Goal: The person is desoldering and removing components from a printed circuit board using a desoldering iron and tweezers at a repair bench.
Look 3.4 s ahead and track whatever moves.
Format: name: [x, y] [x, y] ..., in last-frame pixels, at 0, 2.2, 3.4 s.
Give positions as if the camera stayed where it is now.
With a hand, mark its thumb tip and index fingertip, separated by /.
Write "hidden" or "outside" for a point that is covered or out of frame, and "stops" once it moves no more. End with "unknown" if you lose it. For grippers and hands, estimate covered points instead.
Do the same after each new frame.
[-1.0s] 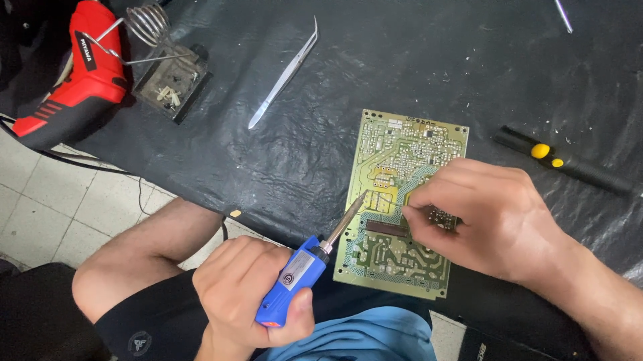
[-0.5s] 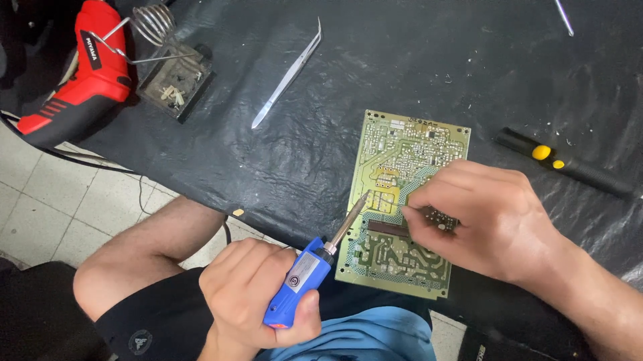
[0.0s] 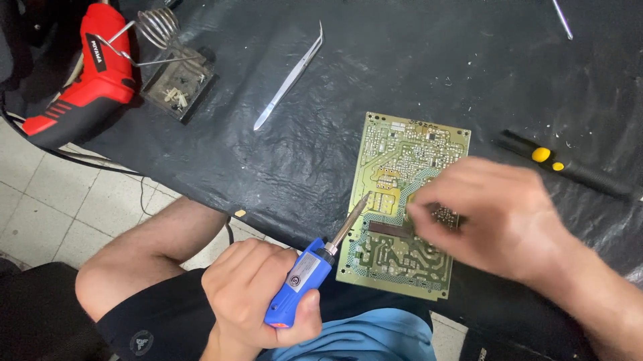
black and yellow desoldering pump: [562, 164] hidden [468, 195]

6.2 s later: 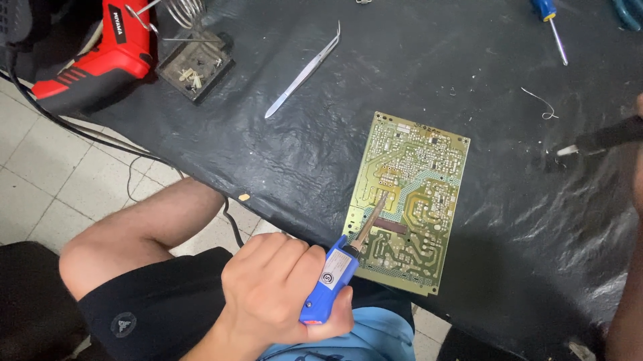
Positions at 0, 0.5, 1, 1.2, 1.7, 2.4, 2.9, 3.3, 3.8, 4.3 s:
black and yellow desoldering pump: hidden [577, 101] [450, 192] [443, 195] [440, 198] [436, 198] [461, 186] [589, 72] [630, 133] outside
short piece of solder wire: [544, 101] [534, 100] [404, 190] [398, 190] [397, 191] [395, 192] [450, 155] [495, 125] stops

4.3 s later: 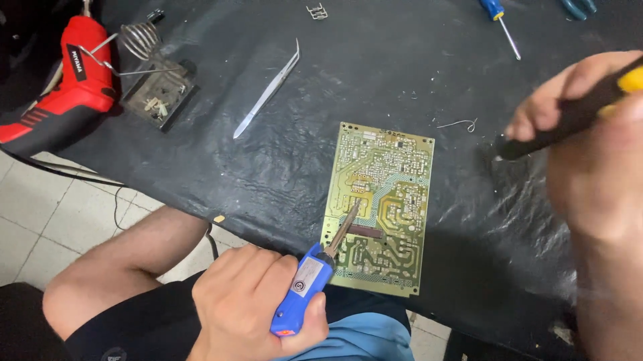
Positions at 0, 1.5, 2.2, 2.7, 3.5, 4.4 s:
blue soldering iron: [311, 275] [311, 272] [311, 273] [294, 276] [296, 281] [307, 271]
black and yellow desoldering pump: [595, 100] [478, 169] [475, 174] [587, 114] [585, 136] [575, 136]
left hand: [321, 291]/[293, 275] [322, 290]/[292, 275] [321, 289]/[292, 274] [297, 297]/[284, 274] [299, 303]/[287, 280] [313, 288]/[294, 273]
right hand: [626, 95]/[575, 93] [465, 179]/[454, 164] [475, 171]/[459, 166] [630, 92]/[600, 106] [641, 85]/[639, 122] [621, 97]/[608, 131]

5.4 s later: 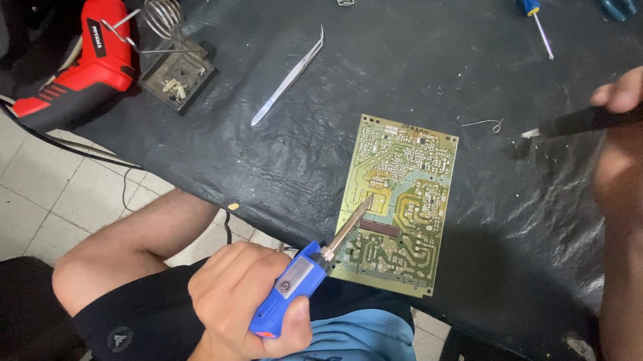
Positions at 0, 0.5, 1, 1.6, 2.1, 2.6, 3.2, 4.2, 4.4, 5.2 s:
blue soldering iron: [302, 275] [290, 280] [302, 274] [300, 266] stops
black and yellow desoldering pump: [608, 118] [575, 94] [549, 118] [436, 207] [422, 208] [419, 208] [417, 209] [414, 208] [414, 209] [612, 109]
short piece of solder wire: [485, 122] [485, 122] [498, 105] [389, 193] [380, 194] [378, 195] [375, 196] [376, 196] [375, 197] [518, 94]
left hand: [303, 294]/[295, 272] [289, 302]/[289, 281] [304, 294]/[293, 275] [302, 281]/[289, 267] [304, 283]/[290, 266] stops
right hand: outside/[635, 99] [529, 108]/[544, 103] [498, 132]/[502, 121] [427, 196]/[407, 198] [410, 203]/[397, 199] [410, 202]/[395, 198] [409, 198]/[393, 200] [415, 199]/[391, 199] [415, 198]/[390, 200] [628, 62]/[598, 85]

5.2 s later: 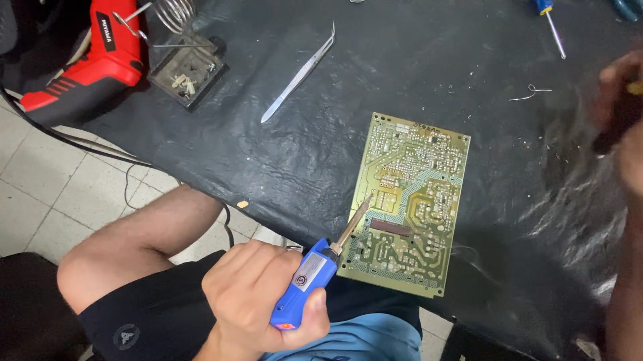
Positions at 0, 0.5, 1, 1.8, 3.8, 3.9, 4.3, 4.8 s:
blue soldering iron: [315, 269] [314, 269] [314, 267] [315, 267] [330, 277] stops
black and yellow desoldering pump: [625, 110] [611, 116] [527, 163] [507, 171] [628, 134] [635, 119] [555, 89] [480, 185]
left hand: [319, 287]/[302, 270] [319, 287]/[300, 272] [318, 286]/[301, 269] [319, 285]/[302, 269] [336, 298]/[314, 278] stops
right hand: outside/[611, 86] [584, 108]/[589, 83] [531, 170]/[513, 152] [505, 178]/[492, 164] outside outside/[634, 120] [532, 97]/[542, 81] [448, 185]/[452, 177]

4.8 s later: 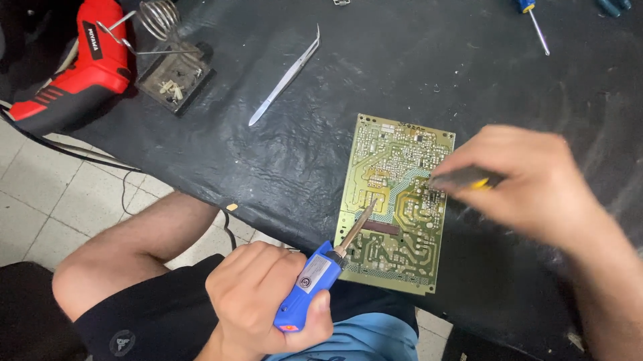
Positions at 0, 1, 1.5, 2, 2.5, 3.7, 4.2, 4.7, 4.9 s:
black and yellow desoldering pump: [467, 180] [424, 199] [422, 202] [422, 203] [423, 204] [575, 55] [608, 86] [546, 143] [520, 163]
short piece of solder wire: hidden [392, 193] [391, 195] [391, 196] [391, 197] [498, 100] stops
right hand: [436, 182]/[439, 174] [437, 185]/[411, 191] [438, 189]/[410, 192] [440, 193]/[409, 193] [432, 192]/[409, 193] [588, 64]/[588, 54] [569, 88]/[591, 58] [530, 149]/[535, 128] [498, 172]/[510, 150]

